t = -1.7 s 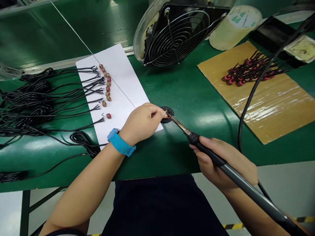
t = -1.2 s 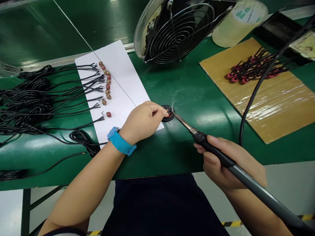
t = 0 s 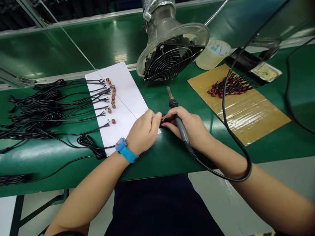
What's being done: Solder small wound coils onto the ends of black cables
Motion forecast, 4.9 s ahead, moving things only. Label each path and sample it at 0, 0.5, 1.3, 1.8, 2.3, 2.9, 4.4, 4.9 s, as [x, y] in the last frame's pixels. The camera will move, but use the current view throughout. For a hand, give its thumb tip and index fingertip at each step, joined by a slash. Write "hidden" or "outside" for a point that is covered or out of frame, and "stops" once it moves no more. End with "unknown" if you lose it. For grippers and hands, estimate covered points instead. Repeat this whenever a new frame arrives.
soldering iron: [181, 125] [191, 122] [208, 120] [207, 122] [205, 124] [210, 119] [214, 123] [202, 125]
bundled black cable: [92, 146] [89, 148] [86, 148] [87, 148] [88, 147] [87, 148] [87, 149] [87, 160]
small red wound coil: [164, 119] [170, 121] [173, 122] [173, 121] [171, 122] [172, 122] [172, 123] [167, 124]
thin silver solder wire: [98, 73] [87, 62] [77, 58] [81, 64] [84, 67] [87, 68] [86, 70] [13, 48]
left hand: [161, 117]/[155, 124] [159, 122]/[147, 128] [163, 124]/[144, 130] [164, 125]/[144, 130] [162, 126]/[144, 132] [160, 125]/[145, 133] [164, 123]/[150, 134] [82, 152]/[70, 160]
right hand: [165, 124]/[168, 120] [170, 125]/[176, 114] [175, 125]/[180, 114] [173, 123]/[179, 114] [168, 125]/[177, 111] [172, 122]/[182, 109] [176, 124]/[186, 111] unknown

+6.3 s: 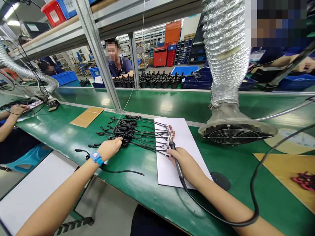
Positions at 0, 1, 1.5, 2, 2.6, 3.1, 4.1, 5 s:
soldering iron: [177, 163] outside outside outside [236, 190] [261, 201] [252, 196] [254, 196]
small red wound coil: hidden hidden hidden outside [271, 182] [227, 179] stops
left hand: [118, 145]/[118, 146] [176, 182]/[163, 176] unknown
right hand: [171, 156]/[167, 155] outside outside outside [231, 182]/[225, 176] [240, 188]/[243, 185] [229, 184]/[236, 181] [230, 183]/[237, 180]

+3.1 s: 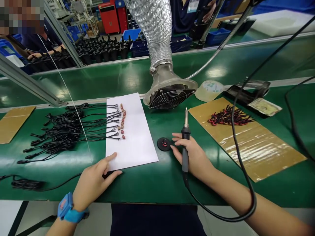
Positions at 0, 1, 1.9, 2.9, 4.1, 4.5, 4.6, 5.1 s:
soldering iron: [186, 152] [181, 150] [182, 150] [184, 157] hidden hidden hidden [192, 151]
bundled black cable: [27, 185] [27, 185] [27, 185] [27, 185] [32, 185] [17, 190] [48, 173] [85, 167]
left hand: [117, 168]/[105, 174] [163, 140]/[161, 144] [164, 145]/[164, 148] [165, 137]/[160, 143] [87, 179]/[88, 170] [41, 173]/[53, 170] outside/[10, 173] [147, 150]/[150, 148]
right hand: [174, 147]/[175, 144] [168, 147]/[171, 143] [168, 146]/[171, 142] [174, 147]/[170, 150] unknown

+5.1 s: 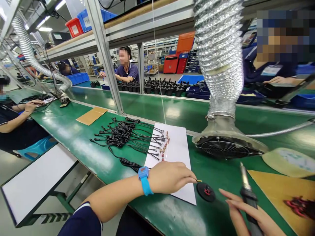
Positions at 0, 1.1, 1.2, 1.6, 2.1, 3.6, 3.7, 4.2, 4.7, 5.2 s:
soldering iron: [252, 215] [225, 202] [228, 203] [232, 200] [238, 211] [231, 188] [239, 196] [243, 207] [251, 216] [249, 206]
bundled black cable: [130, 164] [150, 159] [151, 159] [150, 158] [148, 159] [142, 157] [146, 159] [158, 161] [166, 162] [169, 162]
left hand: [194, 181]/[195, 182] [196, 181]/[197, 184] [194, 176]/[196, 180] [196, 177]/[197, 181] [191, 177]/[200, 174] [150, 150]/[147, 150] [161, 163]/[158, 155] [205, 181]/[211, 179] [208, 183]/[211, 188] [213, 182]/[211, 187]
right hand: [229, 205]/[228, 202] [202, 182]/[208, 184] [203, 182]/[213, 184] [205, 180]/[215, 179] [203, 185]/[220, 188] [198, 162]/[220, 170] [203, 169]/[225, 176] [211, 180]/[229, 186] [217, 188]/[222, 187] [219, 184]/[226, 184]

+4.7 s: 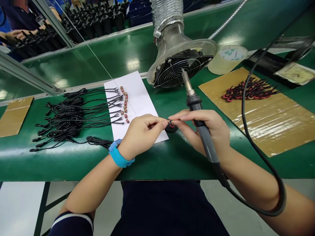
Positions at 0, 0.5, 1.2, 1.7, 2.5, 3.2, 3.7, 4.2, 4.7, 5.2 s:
soldering iron: [204, 132] [201, 124] [235, 148] [229, 148] [234, 149] [195, 128] [194, 129] [192, 126] stops
bundled black cable: [100, 142] [105, 138] stops
left hand: [167, 123]/[171, 126] [171, 119]/[171, 124] [164, 124]/[167, 125] [167, 123]/[169, 125] [167, 124]/[169, 125] [167, 123]/[169, 124] [165, 124]/[168, 123] [165, 123]/[169, 123] [167, 124]/[169, 124] [164, 122]/[165, 124]
right hand: [175, 124]/[178, 121] [176, 118]/[181, 115] [205, 137]/[203, 130] [199, 138]/[196, 133] [203, 138]/[202, 133] [178, 120]/[173, 116] [176, 120]/[172, 115] [173, 121]/[171, 115] [173, 122]/[172, 116] [174, 121]/[174, 118]

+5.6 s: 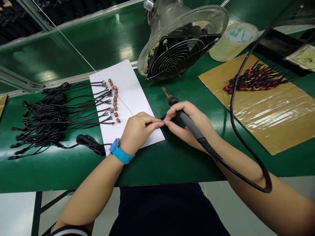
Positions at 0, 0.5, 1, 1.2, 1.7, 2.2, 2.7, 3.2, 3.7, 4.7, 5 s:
soldering iron: [190, 125] [187, 129] [194, 133] [193, 134] [203, 124] [195, 134] [186, 134] [230, 167] [226, 174] [231, 177] hidden
thin silver solder wire: [96, 72] [103, 71] [101, 74] [101, 75] [101, 76] [103, 76] [103, 79] [105, 81] stops
left hand: [162, 123]/[164, 124] [161, 123]/[164, 128] [161, 121]/[166, 126] [161, 121]/[166, 126] [160, 121]/[163, 128] [161, 123]/[164, 129] [161, 123]/[165, 129] [161, 124]/[165, 128] [161, 124]/[164, 131] stops
right hand: [168, 121]/[171, 115] [169, 122]/[169, 118] [174, 123]/[173, 124] [174, 124]/[173, 124] [178, 124]/[181, 115] [173, 127]/[175, 123] [170, 123]/[167, 123] [195, 153]/[204, 139] [195, 156]/[196, 142] [200, 158]/[205, 145] unknown

